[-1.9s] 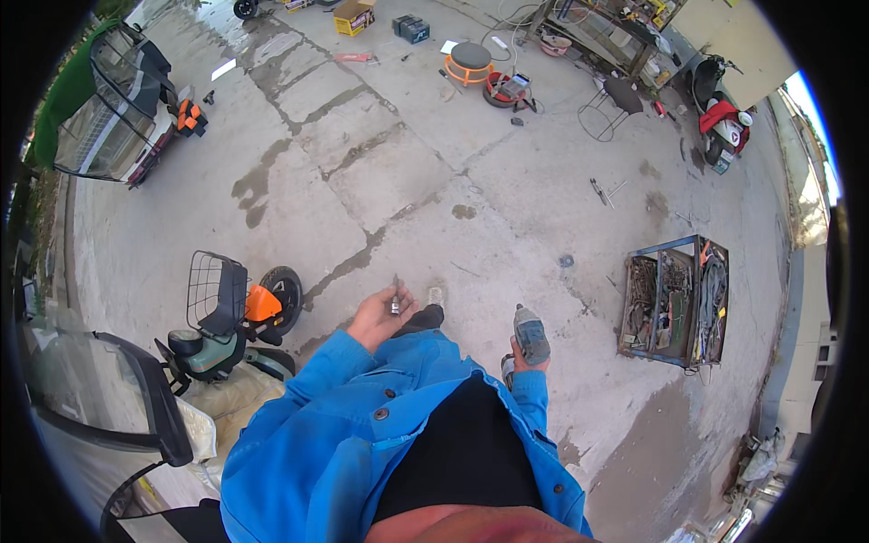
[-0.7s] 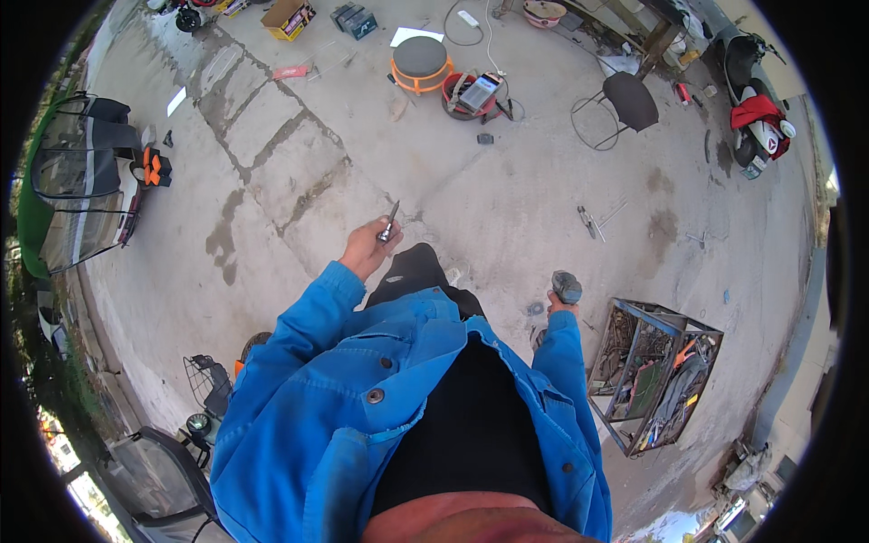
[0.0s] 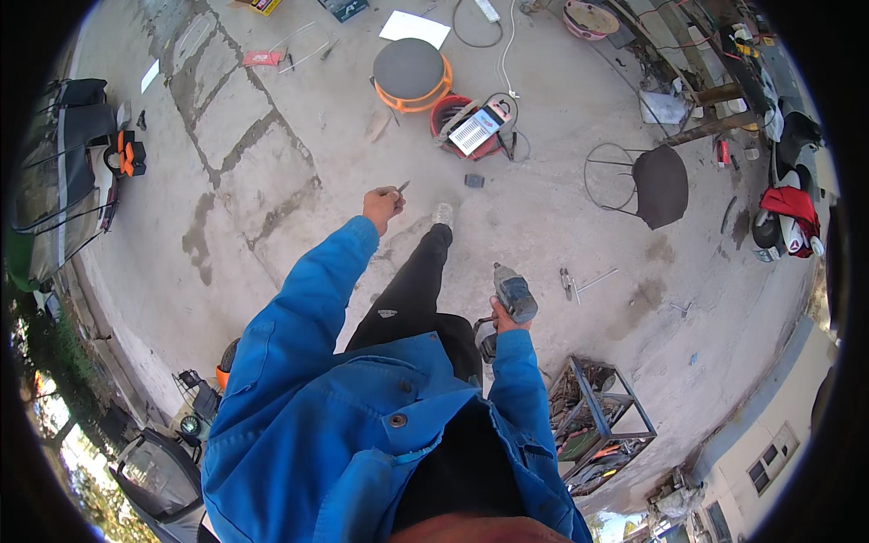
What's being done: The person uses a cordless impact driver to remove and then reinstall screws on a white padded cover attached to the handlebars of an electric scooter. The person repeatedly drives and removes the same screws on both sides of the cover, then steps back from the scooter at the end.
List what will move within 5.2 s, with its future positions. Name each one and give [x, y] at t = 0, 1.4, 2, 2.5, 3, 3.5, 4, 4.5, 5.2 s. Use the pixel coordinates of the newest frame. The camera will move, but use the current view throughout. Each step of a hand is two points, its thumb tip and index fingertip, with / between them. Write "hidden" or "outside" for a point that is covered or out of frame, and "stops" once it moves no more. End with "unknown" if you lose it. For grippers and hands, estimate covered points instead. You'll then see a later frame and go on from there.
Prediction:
cordless impact driver: [513, 296] [498, 214] [490, 208] [487, 209] [502, 211] [508, 214] [538, 228] [501, 400] [341, 489]
screwdriver: [396, 191] hidden hidden hidden hidden [357, 128] [357, 128] [357, 128] hidden
silver battery tester: [477, 129] [494, 127] [414, 71] [392, 77] stops
long metal socket: hidden hidden hidden hidden hidden [458, 133] [475, 212] [456, 439] [350, 515]
left hand: [395, 191]/[398, 190] [499, 140]/[485, 108] [419, 90]/[414, 60] [435, 124]/[441, 105] [446, 137]/[441, 125] [462, 145]/[457, 139] [466, 212]/[466, 211] [439, 469]/[446, 451] [360, 537]/[349, 539]
right hand: [488, 299]/[499, 295] [484, 209]/[482, 211] [474, 204]/[476, 208] [472, 206]/[473, 209] [488, 206]/[487, 208] [492, 209]/[488, 211] [517, 247]/[509, 238] [501, 410]/[480, 406] [367, 492]/[350, 486]

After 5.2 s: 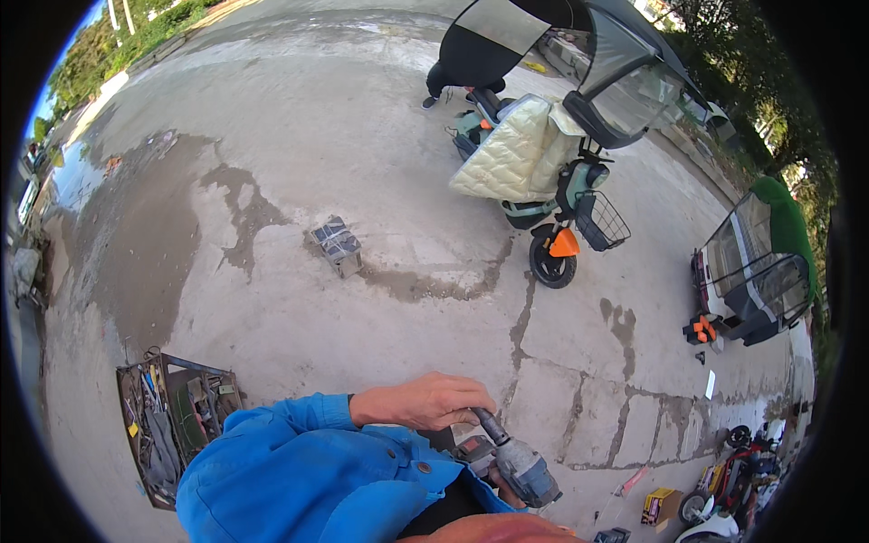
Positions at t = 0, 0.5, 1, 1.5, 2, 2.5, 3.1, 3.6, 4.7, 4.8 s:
cordless impact driver: [524, 471] [501, 238] [502, 158] [502, 112] [529, 90] [550, 82] [572, 80] [603, 84] [625, 113] [625, 114]
long metal socket: [489, 425] [447, 214] [463, 122] [486, 87] [525, 97] [555, 100] [574, 103] [607, 103] [618, 115] [618, 116]
left hand: [469, 422]/[487, 409] [434, 213]/[441, 196] [451, 102]/[457, 91] [481, 75]/[485, 72] [502, 91]/[509, 92] [533, 90]/[535, 91] [610, 120]/[611, 121] [612, 131]/[613, 130] [618, 135]/[618, 137] [617, 136]/[617, 137]
right hand: [480, 464]/[497, 444] [476, 252]/[476, 235] [476, 156]/[484, 153] [480, 105]/[489, 110] [511, 84]/[515, 94] [538, 77]/[535, 93] [559, 73]/[553, 87] [594, 78]/[591, 95] [616, 109]/[615, 117] [616, 111]/[615, 118]

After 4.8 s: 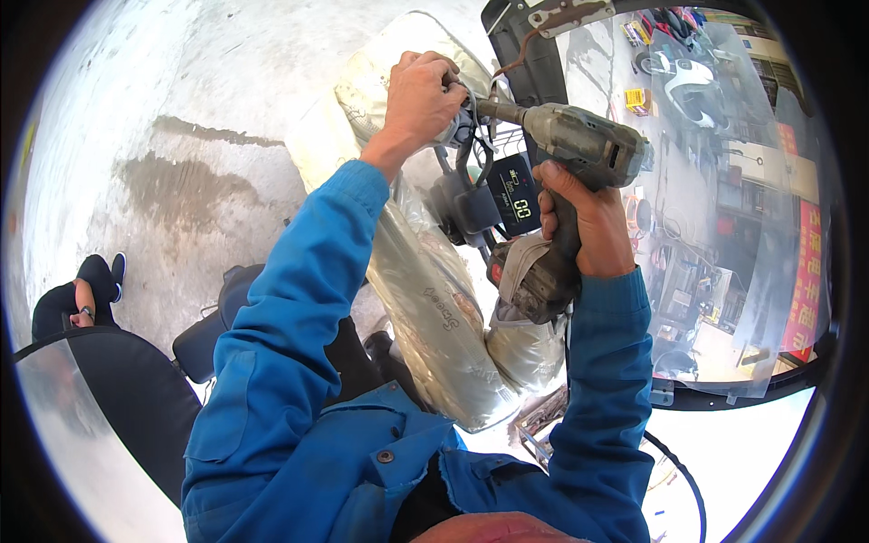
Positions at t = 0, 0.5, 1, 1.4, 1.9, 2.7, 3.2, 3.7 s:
cordless impact driver: [584, 144] [569, 123] [540, 46] [526, 39] [522, 39] [569, 84] [669, 179] [648, 389]
long metal socket: [500, 110] [488, 103] [479, 91] [471, 91] [470, 93] [488, 95] [544, 96] [601, 312]
left hand: [457, 87]/[452, 83] [452, 86]/[457, 87] [445, 96]/[454, 95] [440, 99]/[450, 98] [439, 100]/[452, 99] [451, 101]/[466, 90] [487, 65]/[479, 76] [484, 274]/[488, 274]
right hand: [547, 163]/[544, 169] [527, 148]/[532, 150] [530, 98]/[547, 105] [520, 99]/[542, 110] [522, 95]/[542, 107] [542, 126]/[548, 136] [627, 197]/[600, 193] [613, 408]/[594, 385]

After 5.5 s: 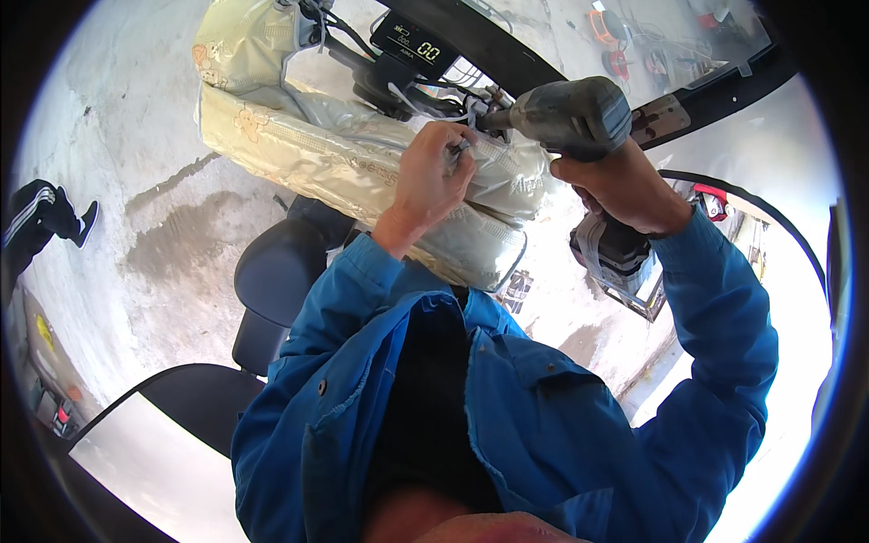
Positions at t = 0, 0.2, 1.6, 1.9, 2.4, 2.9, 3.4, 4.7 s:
cordless impact driver: [573, 117] [575, 112] [647, 276] [649, 267] [651, 251] [645, 244] [640, 268] [618, 305]
long metal socket: [494, 121] [497, 122] [611, 217] [616, 209] [619, 199] [609, 181] [600, 217] [593, 244]
black scooter canopy with windshield: [638, 48] [638, 48] [638, 48] [531, 143] [344, 323] [256, 414] [169, 220] [169, 220]
small metal bolt: [456, 149] [452, 139] [289, 248] hidden hidden hidden [383, 332] hidden
left hand: [466, 149]/[459, 144] [463, 142]/[456, 136] [282, 258]/[281, 215] unknown
right hand: [557, 169]/[567, 171] [561, 168]/[571, 168] [624, 287]/[608, 275] [628, 280]/[610, 267] [636, 259]/[618, 253] [623, 254]/[603, 244] [621, 288]/[601, 269] [592, 311]/[592, 275]

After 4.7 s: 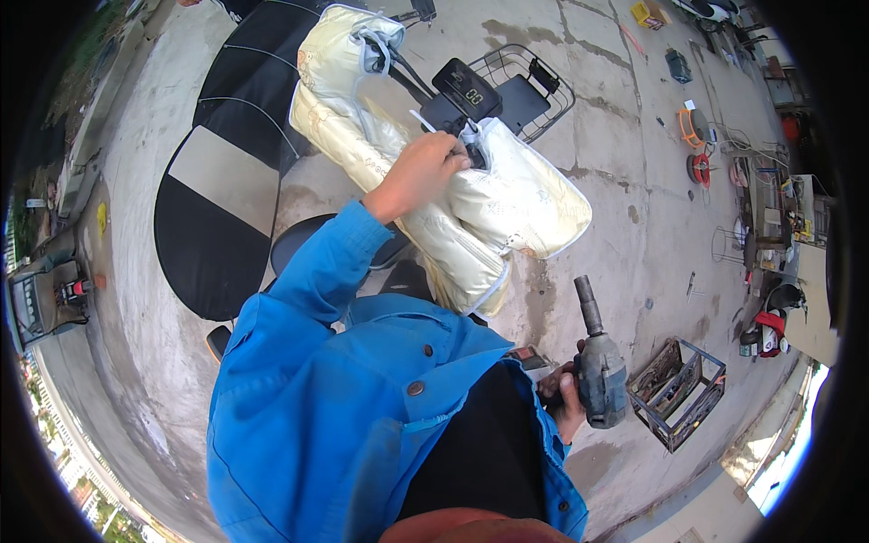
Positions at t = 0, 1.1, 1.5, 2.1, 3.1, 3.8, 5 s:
cordless impact driver: [602, 380] [617, 327] [617, 267] [572, 230] [553, 227] [556, 235] [550, 255]
long metal socket: [588, 305] [590, 242] [553, 195] [510, 175] [511, 174] [514, 175] [504, 192]
white padded handlebar cover: [441, 210] [423, 185] [428, 191] [448, 202] stops
small metal bolt: hidden hidden hidden hidden hidden [479, 155] [471, 184]
left hand: [464, 161]/[462, 154] [524, 221]/[527, 207] [548, 298]/[552, 286] [455, 168]/[463, 153] [474, 152]/[466, 145] [479, 162]/[475, 151] [463, 189]/[462, 179]
right hand: [565, 374]/[584, 343] [572, 324]/[585, 296] [566, 286]/[572, 280] [528, 250]/[536, 252] [519, 238]/[525, 243] [518, 244]/[528, 243] [514, 266]/[525, 251]

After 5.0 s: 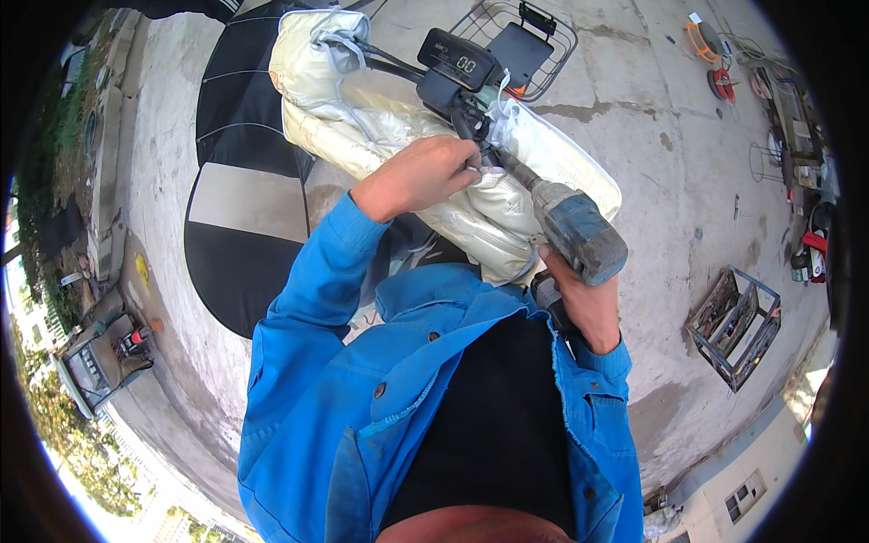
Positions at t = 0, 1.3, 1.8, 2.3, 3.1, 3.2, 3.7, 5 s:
cordless impact driver: [578, 231] [565, 201] [582, 211] [570, 189] [579, 207] [580, 209] [564, 196] [563, 188]
long metal socket: [517, 170] [513, 141] [525, 140] [516, 134] [532, 140] [533, 140] [508, 142] [516, 135]
small metal bolt: [481, 168] [481, 122] [467, 90] [471, 117] [474, 123] stops
left hand: [473, 176]/[469, 164] [480, 110]/[477, 99] [463, 88]/[470, 87] [471, 123]/[470, 113] [480, 135]/[474, 119] [479, 135]/[469, 117] [480, 130]/[478, 114] [477, 131]/[484, 118]
right hand: [542, 250]/[552, 229] [535, 224]/[548, 201] [542, 228]/[554, 205] [540, 214]/[552, 185] [544, 225]/[556, 204] [545, 228]/[556, 206] [535, 222]/[548, 197] [535, 213]/[548, 194]

